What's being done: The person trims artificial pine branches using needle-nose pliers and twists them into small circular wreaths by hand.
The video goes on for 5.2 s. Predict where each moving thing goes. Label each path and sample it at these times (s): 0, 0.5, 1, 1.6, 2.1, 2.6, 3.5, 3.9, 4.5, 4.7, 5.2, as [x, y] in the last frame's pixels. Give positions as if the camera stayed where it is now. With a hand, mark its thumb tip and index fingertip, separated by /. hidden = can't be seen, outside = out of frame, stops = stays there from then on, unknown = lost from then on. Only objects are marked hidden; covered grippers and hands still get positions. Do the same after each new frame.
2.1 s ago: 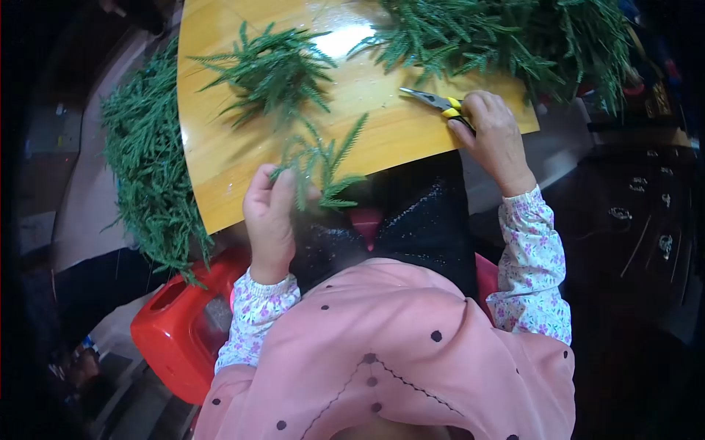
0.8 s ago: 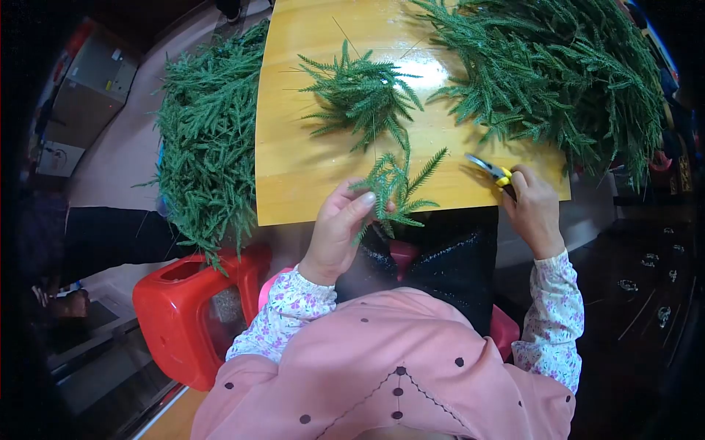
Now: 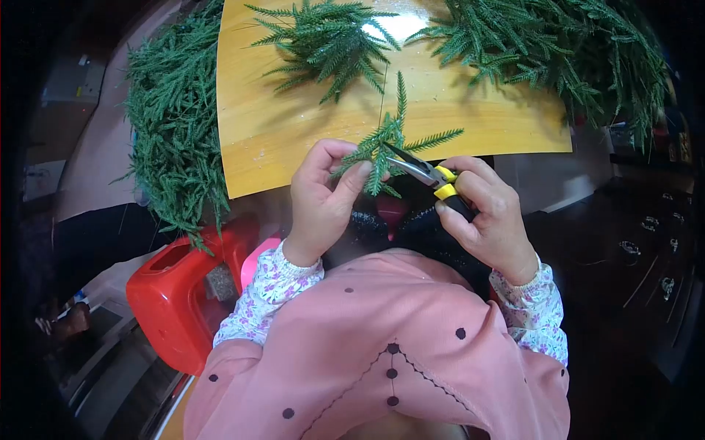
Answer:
yellow-handled needle-nose pliers: [434, 178] [415, 174] [393, 155] [393, 159] [405, 171] [447, 93] [500, 186] [497, 176] [477, 170] [479, 168] [476, 122]
artificial pine sprig: [388, 145] [390, 150] [375, 141] [381, 142] [389, 158] [377, 146] [277, 106] outside outside stops
artificial pine sprig: hidden hidden hidden hidden hidden hidden hidden hidden hidden [359, 13] [430, 136]
left hand: [369, 166]/[362, 154] [378, 179]/[374, 170] [368, 171]/[370, 158] [372, 172]/[374, 159] [382, 182]/[380, 173] [360, 160]/[356, 149] [287, 149]/[287, 143] outside [354, 25]/[341, 17] [355, 30]/[353, 18] [415, 174]/[429, 157]
right hand: [446, 207]/[458, 195] [427, 200]/[437, 185] [413, 178]/[418, 159] [418, 160]/[416, 136] [422, 178]/[422, 161] [445, 105]/[437, 114] [498, 196]/[477, 191] [496, 189]/[475, 185] [478, 186]/[453, 182] [475, 196]/[457, 187] [442, 152]/[448, 137]

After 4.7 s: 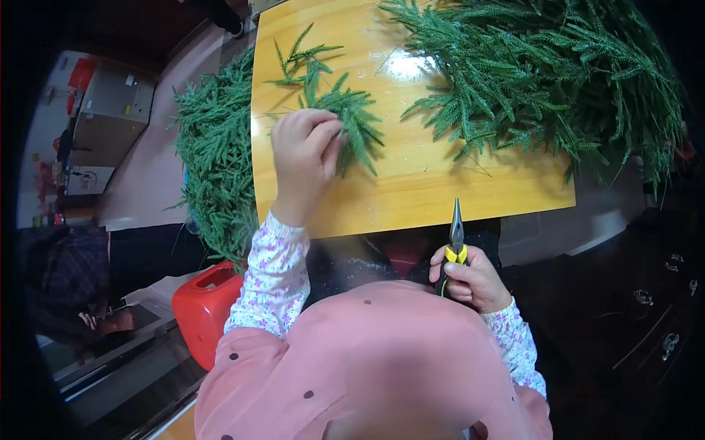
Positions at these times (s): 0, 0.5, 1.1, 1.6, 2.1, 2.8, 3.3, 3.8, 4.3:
yellow-handled needle-nose pliers: [456, 242] [451, 204] [423, 228] [421, 233] [412, 235] [414, 230] [411, 231] [408, 228] [403, 222]
artificial pine sprig: [344, 119] [407, 218] [378, 205] [374, 209] [379, 208] [386, 205] [400, 215] [394, 209] [391, 203]
left hand: [342, 134]/[338, 126] [398, 248]/[407, 237] [387, 222]/[392, 217] [372, 234]/[384, 227] [390, 248]/[392, 229] [388, 245]/[389, 237] [398, 249]/[410, 243] [396, 244]/[407, 235] [393, 239]/[397, 232]
right hand: [447, 267]/[436, 258] [415, 235]/[425, 219] [412, 245]/[417, 226] [435, 241]/[432, 214] [425, 245]/[427, 213] [429, 241]/[434, 207] [424, 242]/[433, 208] [424, 238]/[426, 208] [417, 230]/[421, 204]

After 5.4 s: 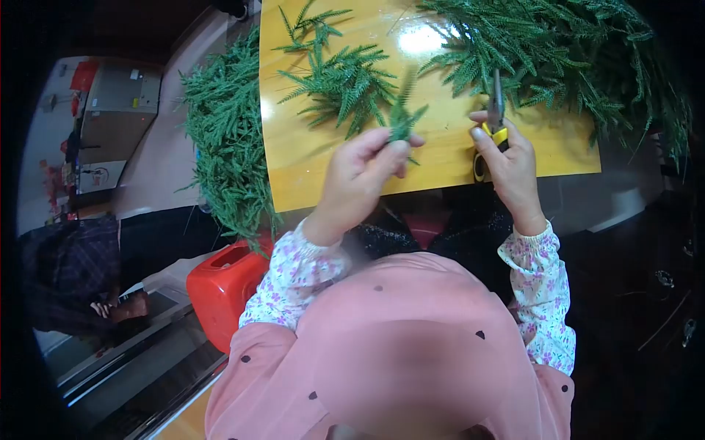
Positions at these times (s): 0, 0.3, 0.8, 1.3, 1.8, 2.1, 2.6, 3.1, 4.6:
yellow-handled needle-nose pliers: [495, 121] [489, 126] [488, 131] [467, 122] [447, 144] [435, 151] [430, 173] [426, 177] [403, 172]
artificial pine sprig: [402, 121] [257, 22] [304, 25] stops
artificial pine sprig: hidden hidden hidden [344, 99] [371, 137] [378, 142] [364, 158] [372, 170] [377, 167]
left hand: [404, 146]/[420, 144] [290, 36]/[282, 36] [356, 73]/[336, 71] [340, 121]/[334, 115] [363, 175]/[370, 162] [381, 158]/[365, 157] [369, 171]/[367, 155] [373, 186]/[373, 161] [393, 187]/[392, 174]
right hand: [474, 134]/[476, 125] [470, 136]/[478, 121] [467, 140]/[481, 125] [457, 152]/[454, 135] [443, 175]/[431, 146] [433, 182]/[426, 149] [443, 191]/[429, 158] [446, 206]/[434, 160] [426, 185]/[417, 152]

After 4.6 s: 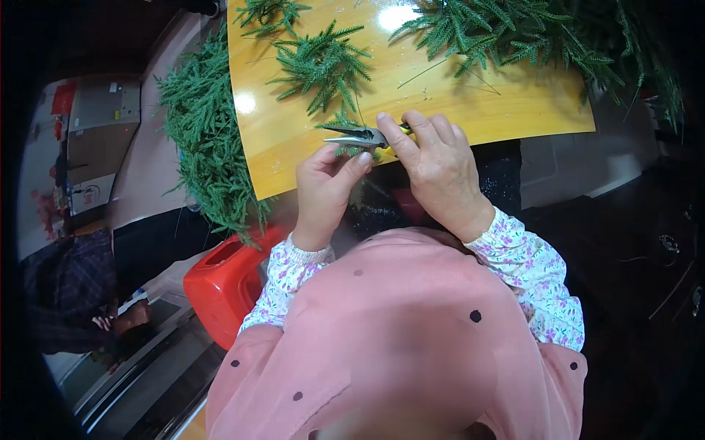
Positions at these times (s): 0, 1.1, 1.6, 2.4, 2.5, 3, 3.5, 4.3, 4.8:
yellow-handled needle-nose pliers: [378, 139] [448, 89] [446, 86] [424, 122] [426, 127] [407, 166] [406, 162] [450, 89] [411, 141]
artificial pine sprig: [350, 136] [293, 56] outside stops
artificial pine sprig: hidden hidden hidden [386, 121] [390, 124] [354, 114] [355, 118] [341, 115] [341, 113]
left hand: [369, 156]/[368, 143] [291, 71]/[282, 50] [325, 44]/[309, 48] [376, 161]/[379, 144] [384, 166]/[382, 138] [344, 133]/[352, 127] [353, 140]/[347, 130] [335, 125]/[337, 121] [353, 135]/[341, 130]
right hand: [405, 150]/[390, 116] [434, 105]/[440, 108] [430, 106]/[436, 107] [406, 147]/[397, 147] [406, 156]/[403, 146] [394, 177]/[399, 153] [413, 173]/[409, 146] [457, 102]/[460, 85] [430, 146]/[429, 134]

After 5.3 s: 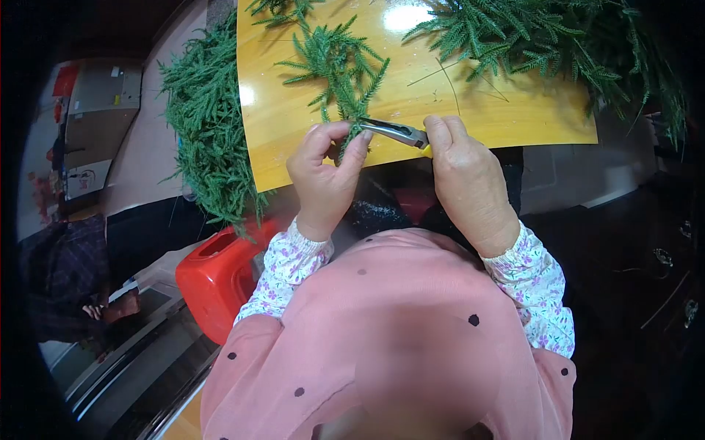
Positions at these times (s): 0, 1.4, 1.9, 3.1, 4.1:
yellow-handled needle-nose pliers: [418, 139] [400, 126] [397, 123] [425, 100] [465, 75]
artificial pine sprig: [354, 110] [388, 116] [387, 116] [409, 92] [415, 87]
left hand: [364, 136]/[351, 132] [381, 142]/[389, 133] [377, 137]/[388, 132] [404, 107]/[407, 101] [400, 94]/[406, 92]
right hand: [440, 146]/[440, 137] [424, 137]/[421, 114] [417, 133]/[419, 118] [449, 118]/[447, 97] [447, 91]/[451, 97]

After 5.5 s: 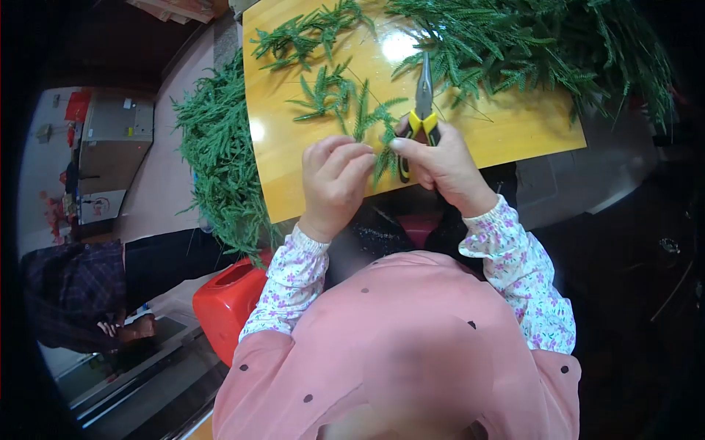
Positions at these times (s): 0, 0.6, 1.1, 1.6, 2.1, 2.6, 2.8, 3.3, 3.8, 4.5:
yellow-handled needle-nose pliers: [423, 110] [388, 164] [400, 164] [410, 161] [410, 163] [405, 164] [401, 169] [397, 164] stops
artificial pine sprig: [380, 130] [361, 150] [359, 143] [354, 143] [353, 144] [363, 144] [373, 148] [376, 145] [375, 145] [381, 146]
left hand: [367, 164]/[371, 157] [356, 148]/[376, 148] [367, 166]/[374, 155] [363, 162]/[369, 156] [363, 165]/[366, 157] [372, 171]/[376, 168] [383, 180]/[387, 175] [381, 176]/[386, 169] [370, 176]/[374, 166] [376, 174]/[381, 166]
right hand: [395, 141]/[398, 132] [386, 187]/[384, 160] [427, 169]/[417, 141] [434, 169]/[429, 145] [434, 171]/[429, 150] [430, 171]/[425, 149] [425, 176]/[421, 151] [418, 172]/[415, 146] [416, 172]/[411, 142] [411, 171]/[410, 139]

